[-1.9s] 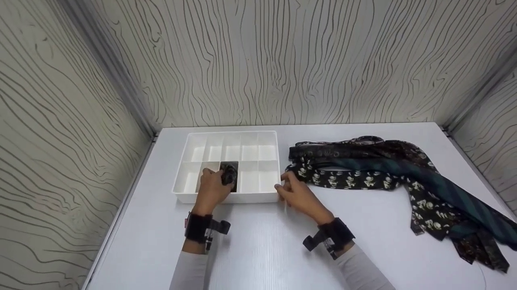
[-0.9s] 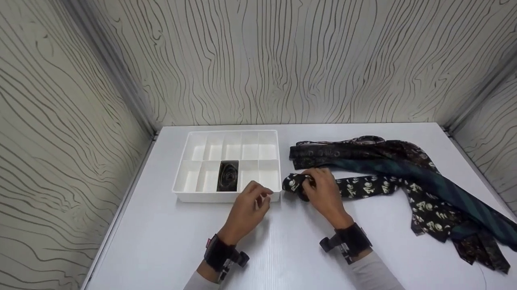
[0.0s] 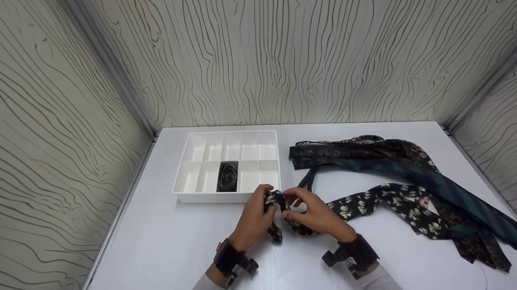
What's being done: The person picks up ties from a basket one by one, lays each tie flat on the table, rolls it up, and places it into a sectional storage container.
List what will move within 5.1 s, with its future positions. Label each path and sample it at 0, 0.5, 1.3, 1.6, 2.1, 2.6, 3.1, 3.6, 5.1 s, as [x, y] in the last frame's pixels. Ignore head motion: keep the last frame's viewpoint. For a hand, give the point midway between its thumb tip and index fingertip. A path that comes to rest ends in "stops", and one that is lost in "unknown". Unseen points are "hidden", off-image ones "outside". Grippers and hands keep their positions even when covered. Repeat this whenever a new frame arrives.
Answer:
black tie with white flowers: [368, 201] [325, 214] [313, 208] [309, 210] [305, 203] [303, 217] stops
left hand: [280, 204] [263, 216] [221, 220] [211, 226] [199, 218] [191, 222] [187, 217] [179, 215] [211, 217]
right hand: [289, 210] [332, 216] [370, 211] [373, 216] [393, 212] [403, 221] [394, 219] [394, 217] [340, 221]

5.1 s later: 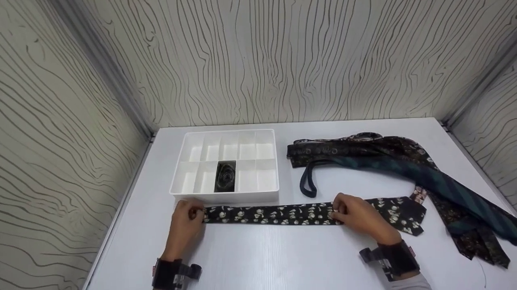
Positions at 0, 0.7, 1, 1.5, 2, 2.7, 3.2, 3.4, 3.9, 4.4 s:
black tie with white flowers: [303, 214] [305, 214] [307, 215] [311, 215] [314, 214] [317, 214] [320, 215] stops
left hand: [209, 217] [221, 219] [219, 228] [220, 230] [224, 226] [232, 228] [239, 232] [242, 232] [246, 233] [250, 234]
right hand: [339, 219] [338, 219] [330, 219] [253, 233] [228, 232] [237, 228] [241, 230] [245, 230] [248, 231] [253, 232]

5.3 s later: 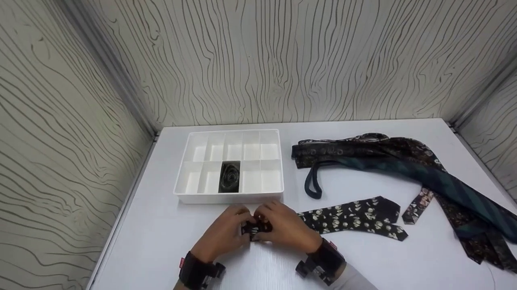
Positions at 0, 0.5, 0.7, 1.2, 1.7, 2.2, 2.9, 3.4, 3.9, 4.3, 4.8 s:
black tie with white flowers: [323, 220] [322, 221] [323, 221] [323, 221] [322, 221] [281, 229] [291, 230] [264, 228] [263, 230] [269, 231] [277, 235]
left hand: [260, 237] [264, 239] [265, 241] [270, 239] [269, 238] [262, 237] [256, 236] [259, 230] [268, 237] [272, 238] [280, 242]
right hand: [263, 233] [267, 237] [272, 238] [270, 239] [271, 236] [294, 232] [325, 226] [264, 229] [271, 233] [275, 235] [282, 236]

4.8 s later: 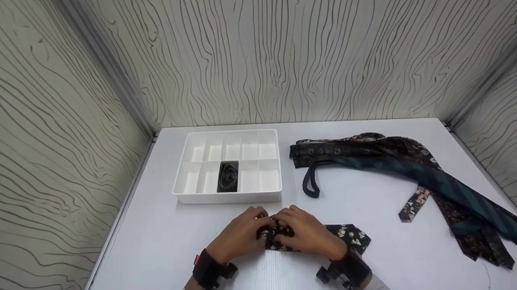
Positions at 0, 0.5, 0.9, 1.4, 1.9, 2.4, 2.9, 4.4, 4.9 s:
black tie with white flowers: [275, 234] [276, 233] [277, 233] [279, 233] [283, 236] [286, 235] [289, 235] [301, 234] [306, 234]
left hand: [278, 240] [278, 237] [280, 240] [284, 239] [286, 242] [290, 242] [296, 242] [303, 240] [309, 240]
right hand: [280, 235] [284, 235] [288, 238] [286, 237] [290, 240] [293, 237] [294, 238] [311, 232] [309, 235]

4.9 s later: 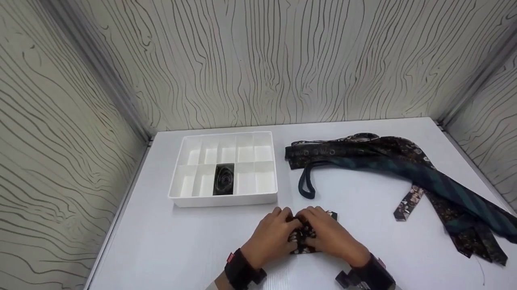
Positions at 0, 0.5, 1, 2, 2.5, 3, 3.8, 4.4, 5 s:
black tie with white flowers: [302, 235] [301, 237] [303, 235] [294, 227] [285, 218] [285, 222] [265, 204] [241, 169] [246, 172]
left hand: [306, 241] [303, 242] [308, 241] [300, 222] [291, 224] [292, 228] [274, 209] [250, 175] [252, 180]
right hand: [305, 236] [307, 238] [305, 236] [307, 227] [302, 219] [304, 224] [299, 208] [282, 190] [280, 190]

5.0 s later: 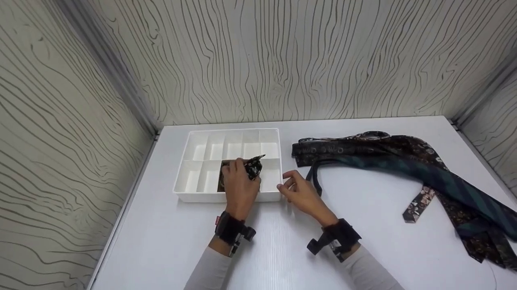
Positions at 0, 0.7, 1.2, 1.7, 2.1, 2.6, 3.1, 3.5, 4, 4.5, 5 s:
green and navy striped tie: [413, 167] [413, 167] [409, 179] [399, 190] [353, 206] [326, 213] [321, 218] [321, 214] [323, 215] [324, 215] [344, 215]
left hand: [258, 176] [260, 180] [287, 212] [278, 222] [244, 218] [207, 215] [197, 212] [200, 215] [213, 212] [226, 213] [236, 214]
right hand: [286, 188] [295, 186] [309, 205] [315, 214] [369, 213] [398, 221] [404, 221] [401, 214] [354, 225] [337, 228] [304, 230]

